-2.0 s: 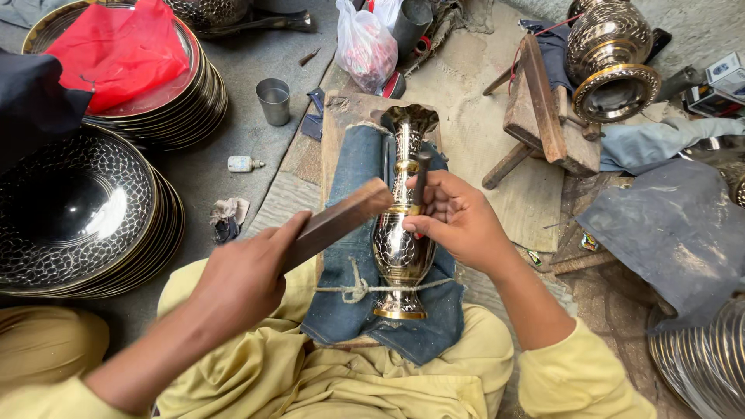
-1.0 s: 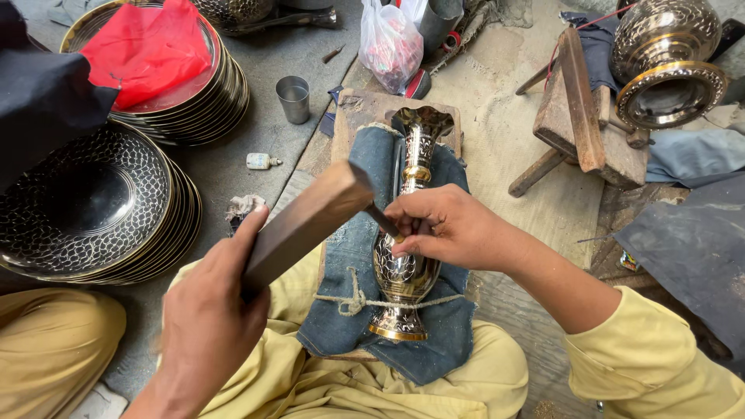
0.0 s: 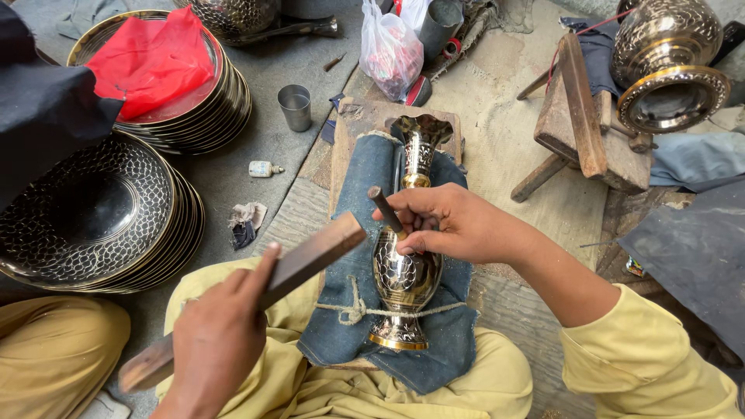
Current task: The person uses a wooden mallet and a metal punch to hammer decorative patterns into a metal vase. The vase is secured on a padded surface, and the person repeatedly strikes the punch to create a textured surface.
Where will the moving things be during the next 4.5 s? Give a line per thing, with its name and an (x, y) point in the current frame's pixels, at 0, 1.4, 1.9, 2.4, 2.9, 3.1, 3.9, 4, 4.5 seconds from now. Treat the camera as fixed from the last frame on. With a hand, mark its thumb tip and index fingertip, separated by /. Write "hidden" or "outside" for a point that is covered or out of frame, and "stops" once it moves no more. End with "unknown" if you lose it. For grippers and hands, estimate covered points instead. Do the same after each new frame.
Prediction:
wooden mallet stick: (250, 298) (310, 92) (352, 148) (249, 270) (278, 187) (267, 209) (278, 274) (270, 280) (259, 217)
metal punch: (389, 215) (455, 218) (437, 213) (418, 207) (404, 211) (397, 220) (417, 206) (416, 202) (410, 212)
left hand: (259, 309)/(272, 242) (383, 147)/(403, 140) (420, 242)/(452, 193) (251, 269)/(287, 213) (258, 246)/(271, 163) (263, 264)/(259, 186) (266, 291)/(276, 240) (266, 289)/(288, 235) (249, 240)/(266, 167)
right hand: (402, 250)/(379, 219) (425, 225)/(452, 215) (436, 240)/(469, 219) (409, 239)/(411, 202) (403, 244)/(400, 222) (400, 248)/(394, 224) (412, 243)/(401, 216) (414, 239)/(400, 202) (413, 240)/(404, 214)

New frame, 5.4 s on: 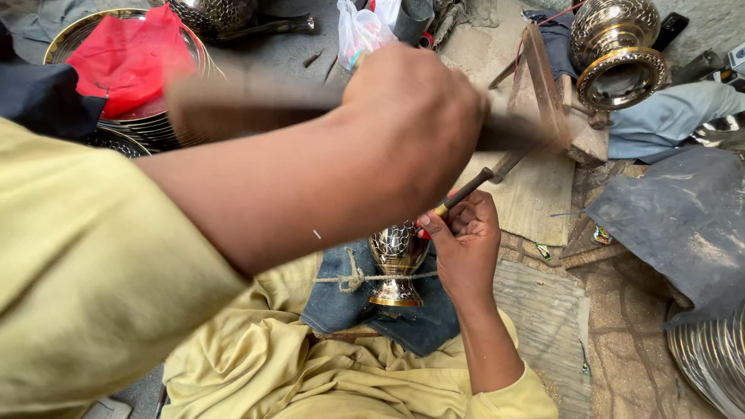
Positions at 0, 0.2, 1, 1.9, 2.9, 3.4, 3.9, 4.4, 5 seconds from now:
wooden mallet stick: (372, 116) (396, 114) (343, 131) (281, 256) (298, 152) (325, 114) (435, 124) (248, 173) (296, 174)
metal punch: (456, 198) (490, 194) (435, 197) hidden (418, 201) (450, 211) (446, 209) (442, 207) (430, 203)
left hand: (433, 146)/(442, 131) (457, 167)/(463, 150) (305, 156)/(338, 117) (271, 270)/(272, 217) (276, 194)/(302, 119) (399, 140)/(414, 129) (497, 172)/(516, 150) (308, 177)/(316, 164) (282, 190)/(320, 125)
right hand: (425, 214)/(450, 197) (431, 215)/(461, 205) (412, 223)/(425, 200) (408, 244)/(398, 229) (413, 226)/(409, 199) (423, 221)/(448, 202) (439, 228)/(470, 216) (417, 225)/(436, 203) (410, 230)/(420, 212)

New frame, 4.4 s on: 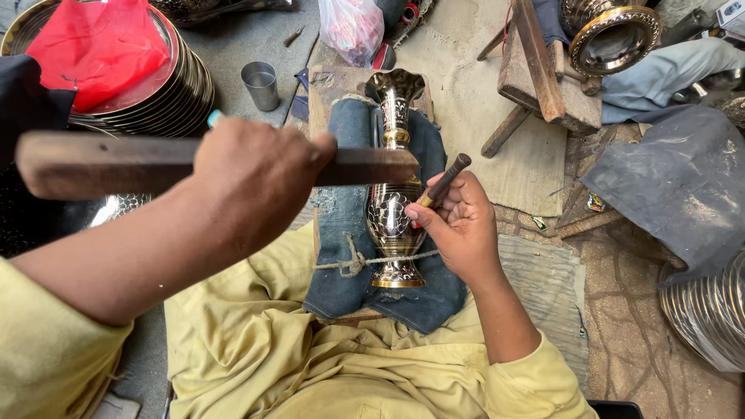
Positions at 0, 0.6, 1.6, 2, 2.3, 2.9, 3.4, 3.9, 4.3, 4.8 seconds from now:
wooden mallet stick: (233, 165) (285, 163) (276, 236) (272, 187) (298, 152) (383, 129) (314, 146) (272, 154) (368, 143) (343, 123)
metal punch: (439, 189) (426, 185) (410, 193) (414, 188) (419, 184) (464, 203) (462, 214) (423, 201) (450, 198) (454, 204)
left hand: (298, 166)/(305, 151) (271, 182)/(308, 109) (262, 252)/(270, 199) (255, 214)/(258, 153) (271, 174)/(312, 113) (411, 171)/(433, 137) (375, 170)/(424, 119) (259, 204)/(260, 127) (341, 164)/(391, 93) (449, 202)/(458, 167)
right hand: (414, 209)/(432, 185) (407, 214)/(416, 195) (409, 219)/(401, 198) (410, 213)/(403, 188) (409, 211)/(413, 186) (431, 211)/(456, 200) (429, 220)/(454, 206) (416, 218)/(416, 198) (422, 216)/(437, 198) (437, 226)/(470, 210)

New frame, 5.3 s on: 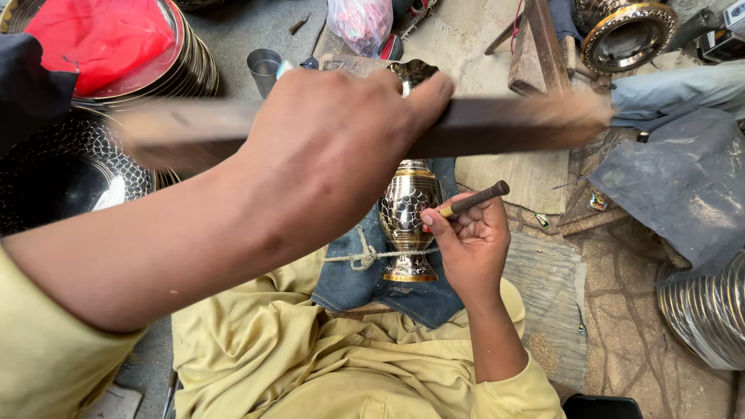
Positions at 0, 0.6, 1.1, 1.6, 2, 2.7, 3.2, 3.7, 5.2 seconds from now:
wooden mallet stick: (361, 128) (278, 210) (290, 222) (290, 156) (276, 121) (253, 223) hidden hidden (244, 253)
metal punch: (464, 205) (426, 205) (433, 195) (441, 210) (464, 215) (475, 222) (473, 215) (471, 211) (544, 259)
left hand: (386, 138)/(418, 92) (280, 224)/(309, 150) (280, 241)/(294, 181) (345, 174)/(404, 113) (364, 161)/(399, 104) (251, 239)/(275, 175) (371, 290)/(383, 253) (419, 271)/(417, 248) (265, 277)/(249, 238)
right hand: (429, 215)/(451, 203) (419, 218)/(426, 204) (420, 217)/(423, 195) (427, 214)/(446, 199) (428, 217)/(459, 208) (446, 214)/(461, 205) (442, 217)/(463, 207) (450, 206)/(466, 199) (526, 256)/(527, 242)

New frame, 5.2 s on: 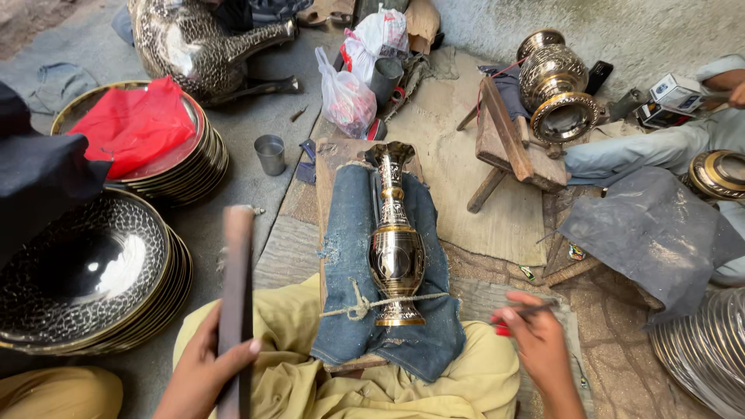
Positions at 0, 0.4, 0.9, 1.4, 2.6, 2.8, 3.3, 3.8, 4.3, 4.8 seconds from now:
wooden mallet stick: (236, 320) (352, 223) (374, 214) (290, 272) (282, 212) (307, 185) (412, 185) (289, 238) (271, 232) (379, 192)
metal punch: (524, 312) (427, 206) (442, 217) (420, 234) (403, 238) (421, 249) (411, 244) (401, 239) (397, 242) (437, 257)
left hand: (255, 344)/(241, 304) (372, 251)/(368, 220) (376, 261)/(360, 219) (272, 306)/(285, 251) (291, 212)/(331, 162) (359, 200)/(398, 161) (449, 240)/(460, 210) (258, 261)/(296, 191) (270, 249)/(309, 179) (390, 227)/(404, 206)
right hand: (506, 310)/(506, 297) (420, 202)/(416, 194) (432, 225)/(431, 206) (409, 251)/(407, 211) (387, 258)/(396, 235) (398, 257)/(420, 244) (409, 264)/(449, 240) (393, 263)/(397, 248) (388, 260)/(391, 241) (408, 261)/(426, 255)

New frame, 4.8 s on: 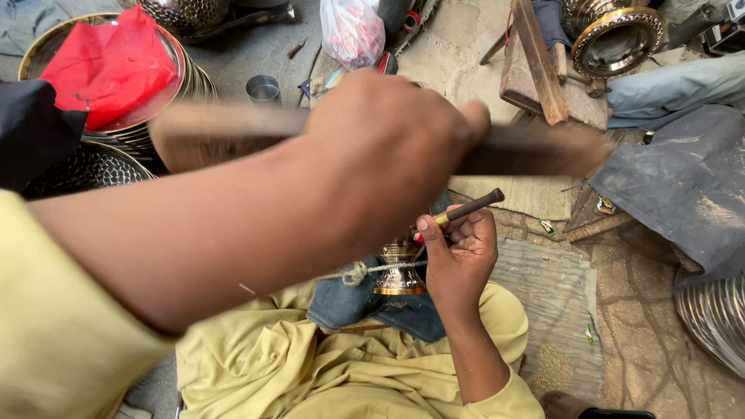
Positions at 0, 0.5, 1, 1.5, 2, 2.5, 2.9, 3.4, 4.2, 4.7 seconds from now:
wooden mallet stick: (384, 142) (388, 122) (402, 124) (415, 124) (233, 147) (269, 209) (276, 267) (291, 276) (271, 218) (270, 108)
metal punch: (459, 213) (465, 222) (472, 231) (471, 215) (433, 199) (401, 194) (387, 217) (413, 173) (402, 197) (445, 175)
left hand: (399, 186)/(417, 158) (471, 197)/(473, 179) (469, 173)/(467, 145) (443, 161)/(455, 127) (292, 144)/(318, 119) (254, 244)/(251, 168) (276, 282)/(243, 238) (287, 300)/(291, 231) (251, 230)/(258, 167) (326, 118)/(363, 86)
right hand: (425, 218)/(446, 211) (439, 221)/(469, 199) (429, 228)/(458, 222) (429, 217)/(452, 209) (411, 213)/(428, 200) (399, 220)/(400, 198) (397, 233)/(384, 213) (413, 205)/(399, 181) (403, 212)/(395, 186) (420, 191)/(434, 171)

